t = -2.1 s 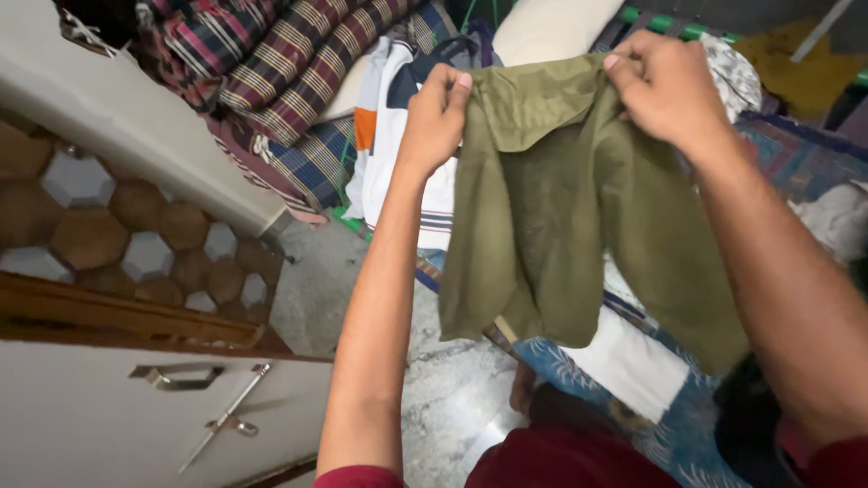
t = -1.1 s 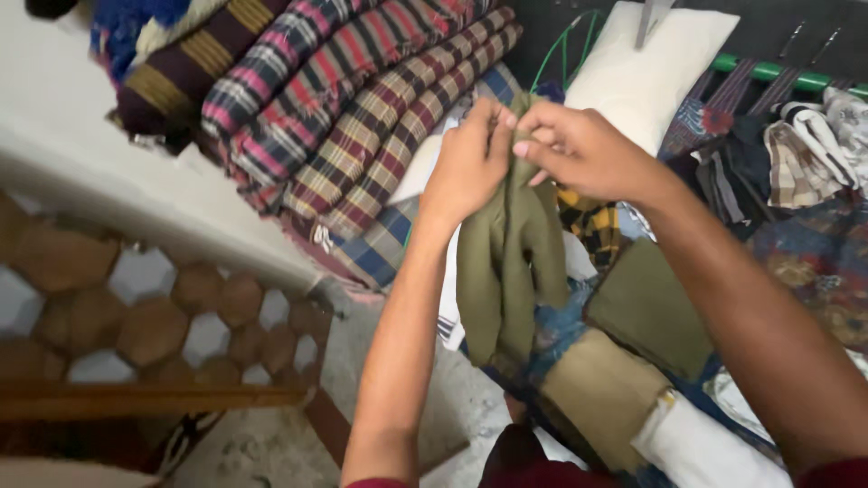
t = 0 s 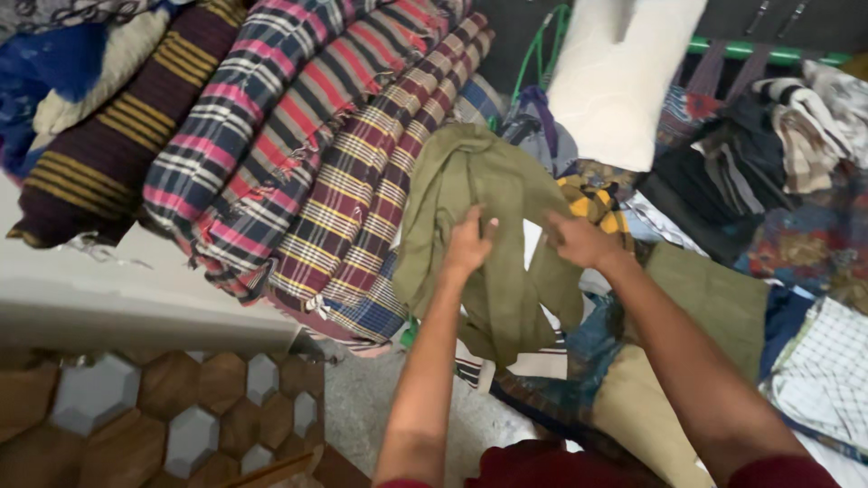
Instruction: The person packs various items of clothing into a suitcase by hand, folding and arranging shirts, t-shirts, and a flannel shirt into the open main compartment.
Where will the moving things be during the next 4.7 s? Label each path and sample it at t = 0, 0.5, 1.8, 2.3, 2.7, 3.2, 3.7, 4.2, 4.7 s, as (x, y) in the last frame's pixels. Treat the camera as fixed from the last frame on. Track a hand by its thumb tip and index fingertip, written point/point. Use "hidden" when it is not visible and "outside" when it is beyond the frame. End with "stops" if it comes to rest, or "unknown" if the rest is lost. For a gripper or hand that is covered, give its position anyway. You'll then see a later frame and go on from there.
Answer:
left hand: (494, 223)/(482, 205) (596, 276)/(601, 241) outside outside outside outside outside outside outside
right hand: (546, 241)/(547, 211) (625, 309)/(636, 262) outside outside outside outside outside outside outside

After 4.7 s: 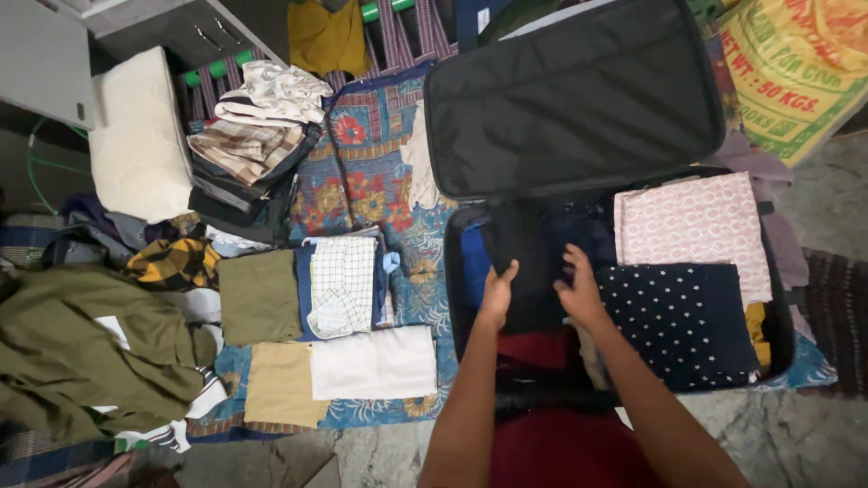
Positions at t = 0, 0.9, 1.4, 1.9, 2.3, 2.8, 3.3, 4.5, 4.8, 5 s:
black printed t-shirt: (526, 264) (503, 287) (493, 306) (516, 300) (528, 312) (537, 297) (518, 303) (537, 309) (520, 334) (493, 321)
left hand: (515, 260)/(508, 258) (479, 283)/(466, 272) (454, 286)/(459, 275) (442, 294)/(428, 284) (503, 310)/(473, 286) (456, 273)/(457, 259) (460, 316)/(436, 252) (484, 326)/(477, 311) (479, 311)/(484, 295) (500, 337)/(514, 326)
right hand: (551, 277)/(565, 247) (528, 285)/(527, 270) (523, 297)/(532, 284) (596, 265)/(602, 255) (536, 285)/(535, 279) (601, 254)/(605, 243) (576, 253)/(581, 234) (550, 255)/(563, 238) (565, 316)/(610, 296) (515, 336)/(536, 297)

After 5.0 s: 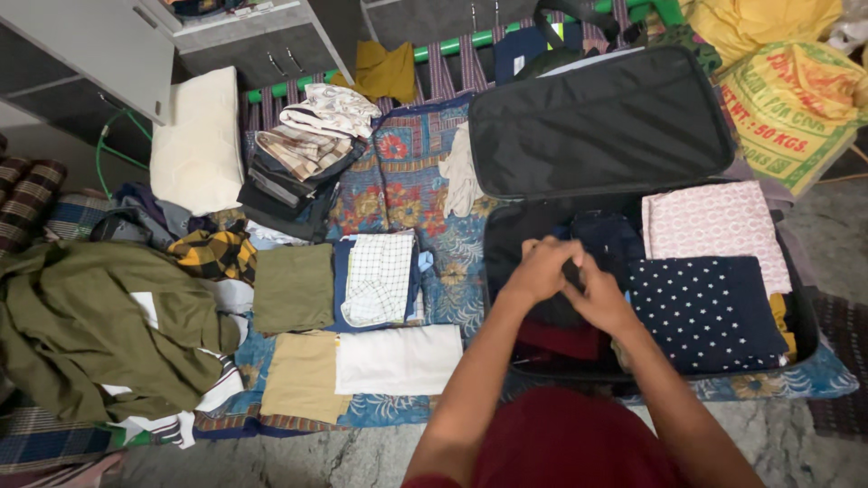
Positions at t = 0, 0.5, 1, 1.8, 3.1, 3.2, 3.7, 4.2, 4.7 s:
black printed t-shirt: (549, 264) (569, 279) (575, 311) (566, 313) (417, 199) (397, 227) (216, 322) (120, 407) (69, 410)
left hand: (559, 273)/(574, 257) (450, 275)/(449, 262) (453, 299)/(437, 295) (486, 290)/(481, 278) (257, 167)/(257, 171) (222, 192)/(225, 191) outside outside outside
right hand: (566, 283)/(584, 251) (693, 289)/(679, 280) (652, 308)/(680, 292) (551, 293)/(552, 274) (453, 92)/(472, 75) (431, 127)/(440, 109) (239, 175)/(217, 158) (153, 268)/(150, 253) (80, 284)/(41, 274)

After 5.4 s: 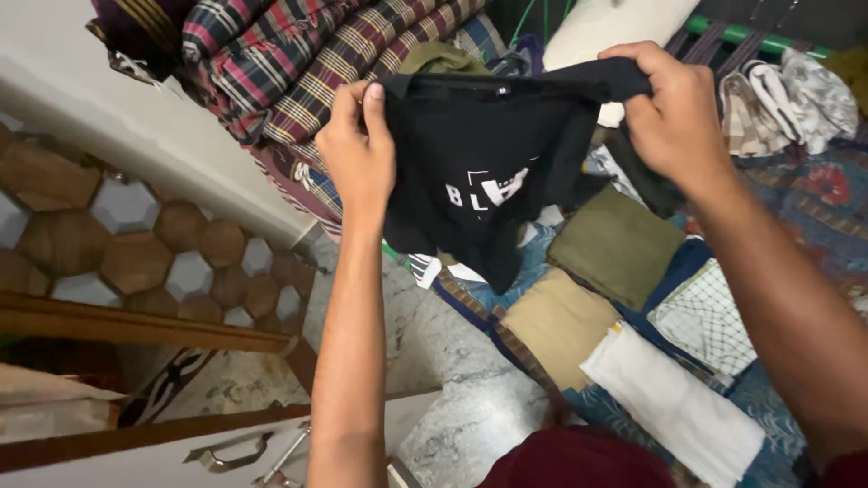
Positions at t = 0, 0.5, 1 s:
black printed t-shirt: (488, 176) (482, 183) (454, 187)
left hand: (380, 87)/(379, 91) (405, 89)/(381, 116) (393, 105)/(377, 110)
right hand: (634, 95)/(607, 66) (524, 122)/(526, 102) (512, 98)/(517, 112)

